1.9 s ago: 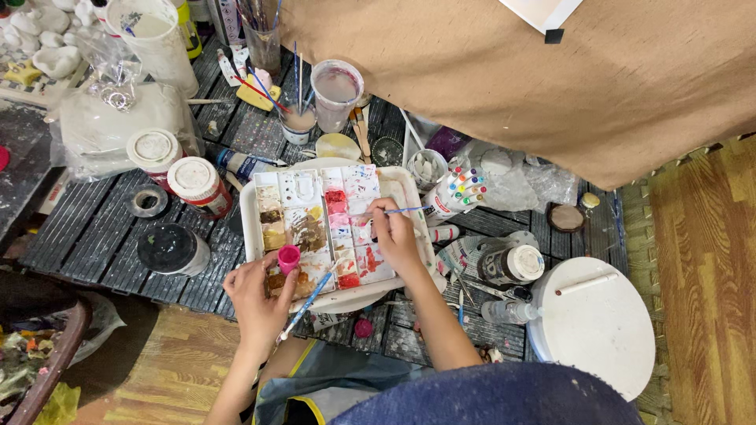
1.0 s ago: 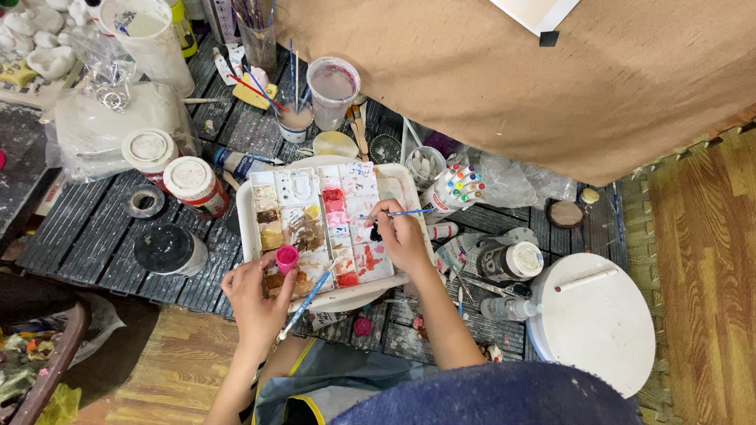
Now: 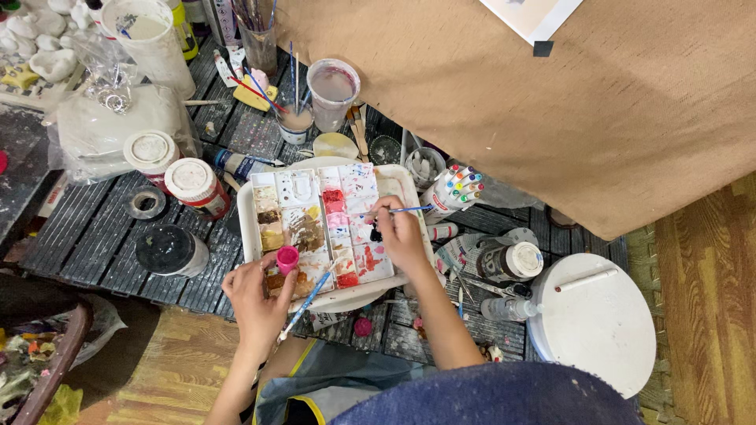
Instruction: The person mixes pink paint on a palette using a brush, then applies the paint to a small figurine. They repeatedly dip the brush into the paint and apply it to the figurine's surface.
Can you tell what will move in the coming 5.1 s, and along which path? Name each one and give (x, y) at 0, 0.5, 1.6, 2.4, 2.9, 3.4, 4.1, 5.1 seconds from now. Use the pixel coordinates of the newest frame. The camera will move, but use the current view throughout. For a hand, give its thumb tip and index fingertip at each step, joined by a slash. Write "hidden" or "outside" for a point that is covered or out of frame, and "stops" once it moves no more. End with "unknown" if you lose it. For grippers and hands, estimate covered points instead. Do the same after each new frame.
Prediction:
small pink paint pot: (287, 259) (288, 259) (289, 261) (291, 263) (323, 217) (337, 208) (337, 207) (364, 240)
thin blue detail paintbrush: (396, 210) (385, 211) (385, 212) (385, 213) (393, 222) (395, 226) (393, 223) (375, 221)
left hand: (294, 273)/(275, 257) (295, 273)/(276, 257) (294, 274)/(275, 258) (297, 277)/(279, 258) (319, 227)/(315, 206) (324, 215)/(331, 195) (314, 214)/(331, 194) (359, 259)/(366, 221)
right hand: (381, 209)/(375, 210) (370, 214)/(368, 211) (367, 216)/(365, 214) (366, 215)/(363, 215) (375, 220)/(373, 219) (375, 222)/(375, 220) (376, 221)/(374, 220) (357, 237)/(361, 220)

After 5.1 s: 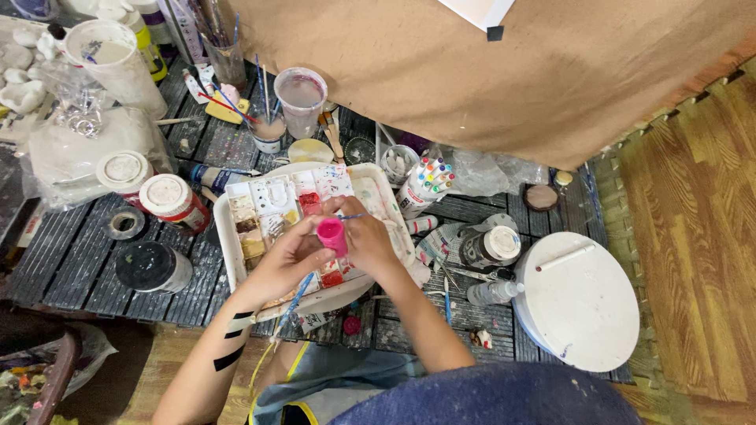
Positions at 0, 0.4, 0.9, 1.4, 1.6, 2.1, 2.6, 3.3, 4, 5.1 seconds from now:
small pink paint pot: (332, 235) (329, 228) (316, 218) (321, 219) (313, 217) (277, 207) (273, 210) (273, 212) (284, 214) (317, 208)
thin blue detail paintbrush: (345, 217) hidden hidden hidden (291, 199) (286, 194) (278, 197) (274, 197) (285, 195) (295, 192)
small clear spray bottle: (493, 292) (493, 292) (493, 292) (493, 292) (493, 292) (493, 292) (493, 292) (493, 292) (493, 292) (509, 296)
left hand: (329, 254)/(333, 217) (329, 248)/(333, 213) (320, 237)/(322, 202) (321, 235)/(322, 196) (312, 232)/(316, 198) (281, 220)/(286, 192) (277, 223)/(280, 194) (277, 224)/(279, 195) (288, 230)/(288, 204) (317, 224)/(307, 202)
right hand: (328, 235)/(331, 217) (363, 223)/(354, 194) (449, 231)/(403, 204) (349, 211)/(340, 180) (354, 200)/(331, 178) (350, 246)/(337, 201) (343, 255)/(326, 215) (336, 257)/(326, 213) (419, 236)/(371, 219) (495, 292)/(520, 290)

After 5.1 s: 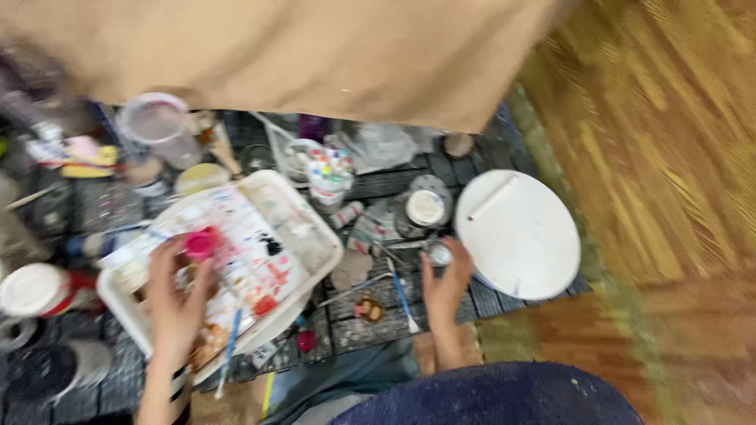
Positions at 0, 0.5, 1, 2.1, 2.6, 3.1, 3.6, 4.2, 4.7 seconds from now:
small pink paint pot: (201, 244) (199, 260) (200, 263) (194, 270) stops
thin blue detail paintbrush: (165, 237) (155, 255) (159, 258) (153, 264) (153, 264) stops
small clear spray bottle: (438, 253) (280, 264) (242, 262) (237, 263) (238, 263) (237, 263) (233, 263) (256, 239) (457, 264)
left hand: (208, 261)/(185, 243) (209, 273)/(184, 258) (209, 277)/(186, 257) (204, 281)/(179, 261) (205, 283)/(179, 261) (206, 282)/(181, 263) (206, 281)/(182, 262) (207, 284)/(186, 266) (213, 287)/(190, 268)
right hand: (424, 254)/(446, 243) (273, 285)/(265, 247) (233, 272)/(191, 254) (238, 272)/(192, 262) (244, 270)/(195, 259) (238, 270)/(191, 259) (236, 271)/(188, 262) (256, 260)/(232, 212) (453, 253)/(496, 236)

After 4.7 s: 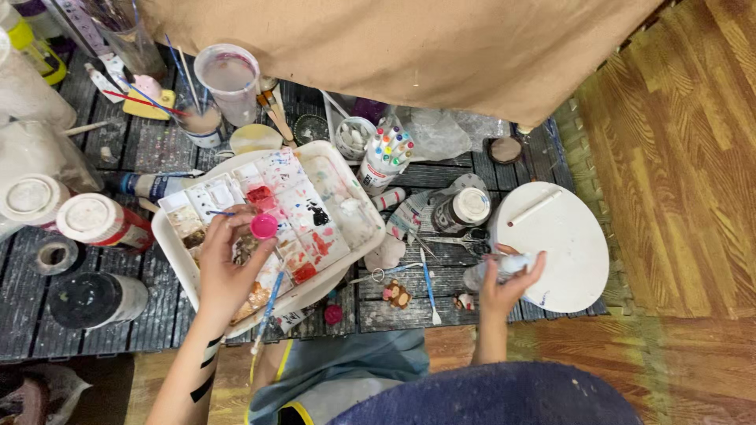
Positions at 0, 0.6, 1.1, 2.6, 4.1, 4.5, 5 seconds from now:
small pink paint pot: (263, 227) (256, 222) (268, 226) (251, 242) (227, 252) stops
thin blue detail paintbrush: (227, 214) (219, 211) (230, 211) (288, 204) (320, 211) (319, 217) (317, 226)
small clear spray bottle: (496, 270) (487, 264) (478, 270) stops
left hand: (274, 241)/(258, 219) (268, 238)/(253, 217) (276, 239)/(259, 218) (261, 257)/(250, 233) (240, 265)/(219, 247) stops
right hand: (492, 259)/(541, 251) (476, 259)/(518, 240) (495, 265)/(541, 264) (288, 214)/(288, 206) (302, 219)/(303, 216) (301, 221)/(302, 217) (298, 227)/(299, 223)

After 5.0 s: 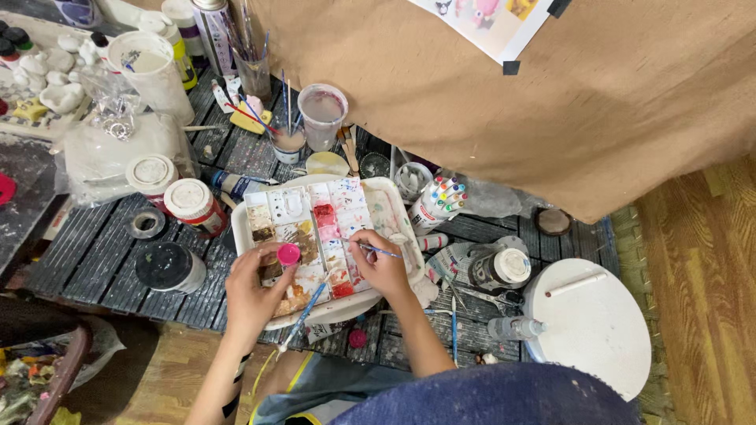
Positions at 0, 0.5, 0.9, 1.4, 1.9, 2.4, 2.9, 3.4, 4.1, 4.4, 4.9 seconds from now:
small pink paint pot: (288, 254) (294, 254) (302, 253) (311, 256) (325, 263) (320, 260) (321, 268) (317, 224) (323, 214) (312, 228) (293, 247)
thin blue detail paintbrush: (370, 248) (373, 249) (372, 250) (373, 250) (371, 249) (371, 248) (374, 245) (380, 246) (382, 245) (377, 242) (385, 235)
left hand: (296, 268)/(283, 250) (300, 269)/(286, 249) (304, 266)/(291, 246) (315, 273)/(305, 251) (326, 278)/(317, 259) (324, 275)/(315, 256) (321, 279)/(313, 260) (310, 236)/(310, 216) (321, 228)/(314, 209) (317, 242)/(307, 222) (299, 259)/(286, 240)
right hand: (352, 245)/(354, 241) (352, 244)/(353, 241) (351, 245)/(353, 240) (351, 246)/(353, 241) (352, 245)/(353, 240) (352, 245)/(354, 241) (357, 243)/(359, 238) (363, 243)/(362, 239) (365, 242)/(365, 240) (361, 240)/(364, 237) (401, 241)/(413, 228)

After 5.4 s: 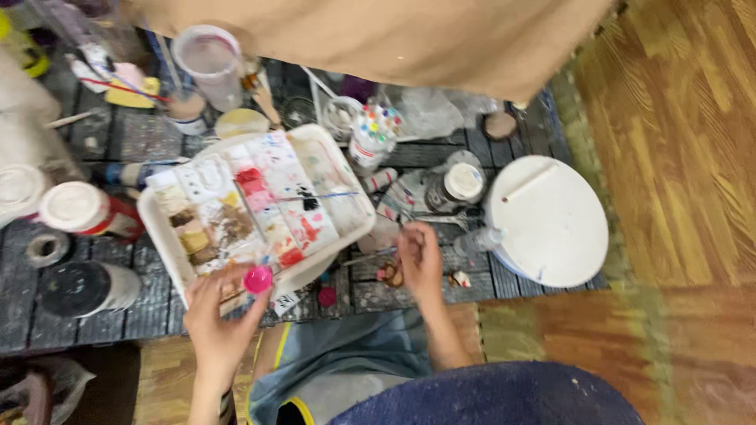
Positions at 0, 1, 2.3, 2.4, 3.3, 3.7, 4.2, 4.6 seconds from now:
small pink paint pot: (257, 280) (270, 307) (336, 344) (348, 344) (380, 304) stops
blue tool with two white tips: (417, 259) (426, 264) (434, 261) (432, 257) (435, 278) (427, 294) (438, 305) (446, 309)
left hand: (264, 289)/(242, 273) (279, 314)/(259, 301) (337, 350)/(328, 332) (349, 352)/(341, 334) (379, 320)/(371, 294) (368, 327)/(359, 302) (375, 328)/(368, 304) (356, 333)/(346, 304)
right hand: (400, 242)/(406, 231) (426, 266)/(430, 255) (438, 261)/(437, 248) (437, 252)/(435, 236) (427, 298)/(435, 285) (431, 300)/(430, 276) (436, 307)/(436, 293) (448, 307)/(443, 305)

